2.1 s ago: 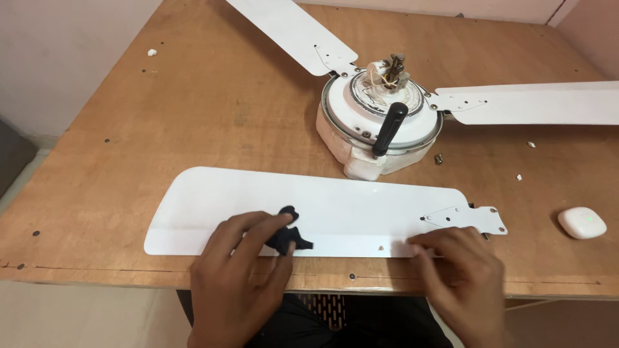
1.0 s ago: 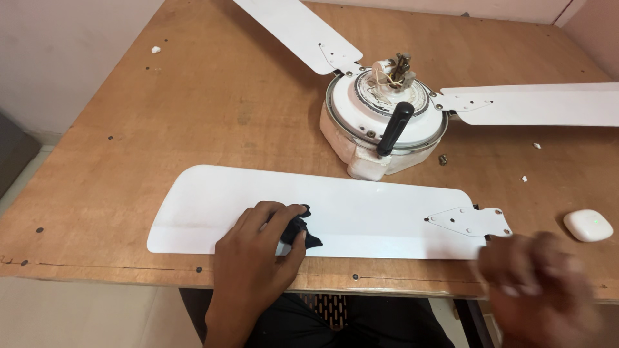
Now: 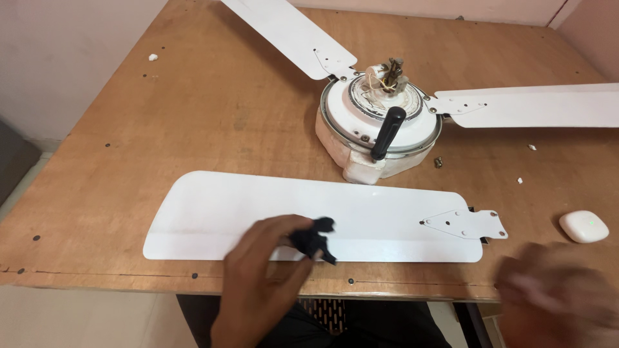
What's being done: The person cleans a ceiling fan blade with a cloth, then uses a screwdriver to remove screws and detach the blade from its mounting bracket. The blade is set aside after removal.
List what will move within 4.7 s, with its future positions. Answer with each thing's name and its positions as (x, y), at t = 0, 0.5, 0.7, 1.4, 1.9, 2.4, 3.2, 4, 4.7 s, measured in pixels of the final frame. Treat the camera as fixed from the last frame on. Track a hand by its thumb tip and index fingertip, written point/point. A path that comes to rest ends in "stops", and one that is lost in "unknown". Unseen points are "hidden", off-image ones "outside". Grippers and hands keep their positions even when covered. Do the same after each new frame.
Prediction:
black cloth: (312, 240) (409, 251) (406, 260) (482, 235) (449, 257) (395, 218) (283, 185) (176, 179) (242, 196)
left hand: (317, 255)/(309, 216) (327, 245)/(305, 210) (329, 258)/(315, 202) (327, 257)/(315, 213) (327, 254)/(313, 215) (328, 256)/(314, 215) (309, 257)/(311, 235) (299, 263)/(307, 250) (307, 254)/(308, 239)
right hand: (541, 282)/(542, 260) (408, 260)/(408, 238) (405, 272)/(410, 247) (477, 243)/(481, 227) (445, 257)/(451, 248) (401, 230)/(404, 211) (295, 191)/(292, 178) (196, 177)/(188, 167) (263, 196)/(249, 187)

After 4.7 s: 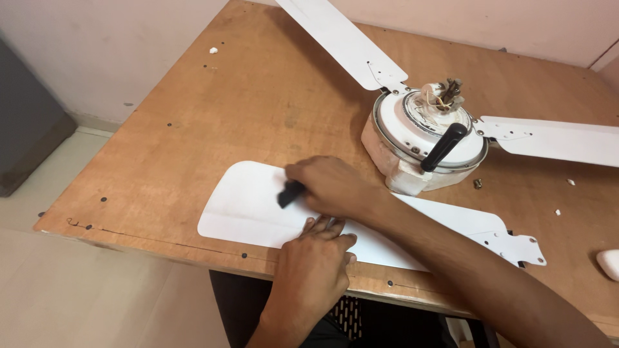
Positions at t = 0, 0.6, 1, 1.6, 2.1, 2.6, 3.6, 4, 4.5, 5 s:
black cloth: (291, 192) (416, 223) (505, 230) (526, 250) (575, 272) (589, 271) (558, 266) (568, 291) (409, 266) (384, 250)
left hand: (350, 256)/(350, 242) (349, 259)/(351, 240) (350, 257)/(352, 238) (350, 255)/(355, 234) (349, 256)/(354, 237) (349, 257)/(351, 237) (354, 255)/(354, 235) (355, 253)/(355, 232) (416, 279)/(416, 249) (393, 257)/(390, 238)
right hand: (311, 195)/(299, 185) (435, 236)/(415, 211) (501, 239)/(496, 225) (530, 263)/(529, 241) (575, 281)/(573, 262) (584, 267)/(587, 264) (548, 267)/(553, 255) (553, 289)/(557, 274) (442, 257)/(434, 242) (424, 146)/(435, 150)

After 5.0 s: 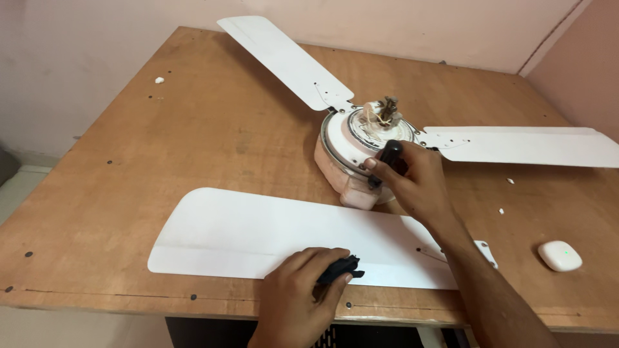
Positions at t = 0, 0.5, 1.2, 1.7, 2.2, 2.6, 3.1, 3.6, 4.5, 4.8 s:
black cloth: (339, 269) (340, 267) (341, 266) (343, 266) (342, 264) (342, 266) (342, 268) (324, 273) stops
black-handled screwdriver: (386, 160) (384, 157) (385, 159) (385, 160) (383, 157) (388, 152) (407, 140) (398, 199) (442, 228) (430, 229)
left hand: (349, 275)/(345, 255) (347, 273)/(342, 253) (347, 273)/(341, 251) (346, 272)/(342, 255) (343, 272)/(340, 253) (343, 272)/(340, 254) (345, 274)/(341, 256) (337, 266)/(335, 247) (343, 267)/(338, 268) (343, 268)/(338, 271)
right hand: (367, 161)/(379, 162) (368, 156)/(378, 164) (374, 153)/(383, 157) (373, 154)/(387, 158) (369, 149)/(392, 157) (378, 137)/(392, 147) (414, 115)/(411, 125) (412, 180)/(398, 184) (447, 239)/(459, 235) (430, 235)/(441, 231)

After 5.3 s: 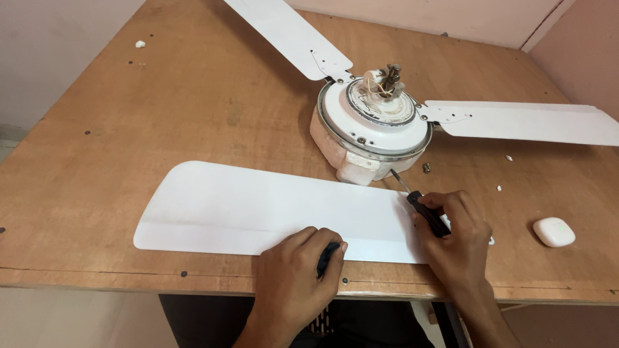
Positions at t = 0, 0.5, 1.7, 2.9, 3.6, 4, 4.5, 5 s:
black cloth: (327, 256) (328, 256) (329, 257) (331, 257) (332, 257) (331, 259) (323, 242) (330, 245)
black-handled screwdriver: (424, 209) (421, 206) (463, 144) (392, 128) (380, 128) (392, 127) (446, 150) (512, 199)
left hand: (341, 248)/(336, 251) (341, 249)/(335, 251) (342, 251)/(336, 252) (342, 251)/(336, 253) (343, 250)/(337, 250) (342, 252)/(336, 253) (343, 250)/(323, 220) (331, 252)/(333, 232)
right hand: (417, 213)/(426, 199) (416, 207)/(422, 192) (470, 134)/(495, 124) (396, 107)/(407, 97) (377, 101)/(387, 97) (421, 86)/(408, 88) (474, 107)/(440, 124) (571, 183)/(514, 195)

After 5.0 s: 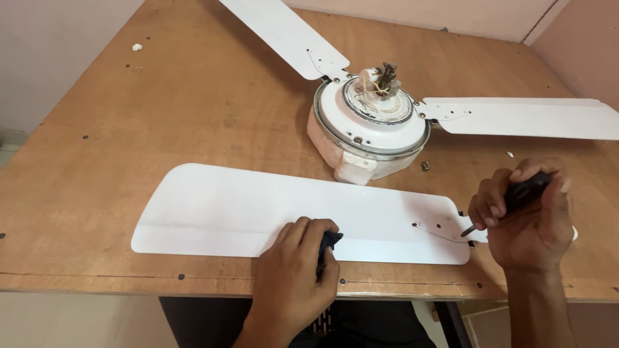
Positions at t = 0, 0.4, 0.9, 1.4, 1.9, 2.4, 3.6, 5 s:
black-handled screwdriver: (513, 198) (492, 194) (487, 195) (490, 202) (478, 202) (489, 200) (488, 198) (471, 204)
right hand: (573, 182)/(515, 194) (548, 176)/(498, 187) (527, 174)/(494, 189) (527, 183)/(504, 192) (493, 175)/(501, 177) (525, 169)/(512, 182) (550, 167)/(506, 177) (496, 161)/(488, 195)

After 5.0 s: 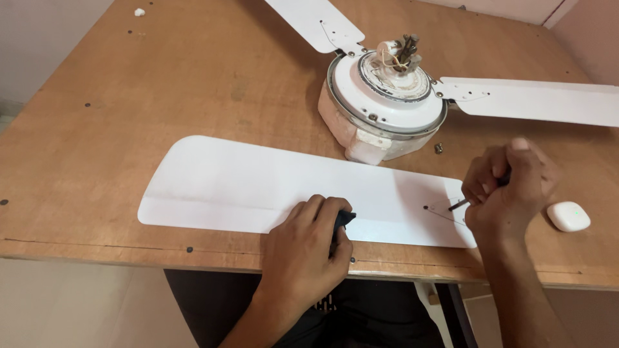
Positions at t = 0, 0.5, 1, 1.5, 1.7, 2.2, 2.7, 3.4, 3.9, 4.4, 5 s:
black-handled screwdriver: (488, 188) (481, 186) (480, 190) (480, 192) (479, 189) (499, 196) (482, 192) (481, 194) (487, 181) (481, 196) (485, 196)
right hand: (520, 144)/(507, 179) (505, 139)/(515, 169) (514, 143)/(525, 179) (514, 157)/(529, 180) (511, 148)/(522, 179) (546, 158)/(541, 192) (518, 152)/(525, 180) (538, 130)/(530, 175) (515, 129)/(511, 163) (513, 149)/(529, 193) (530, 135)/(523, 183)

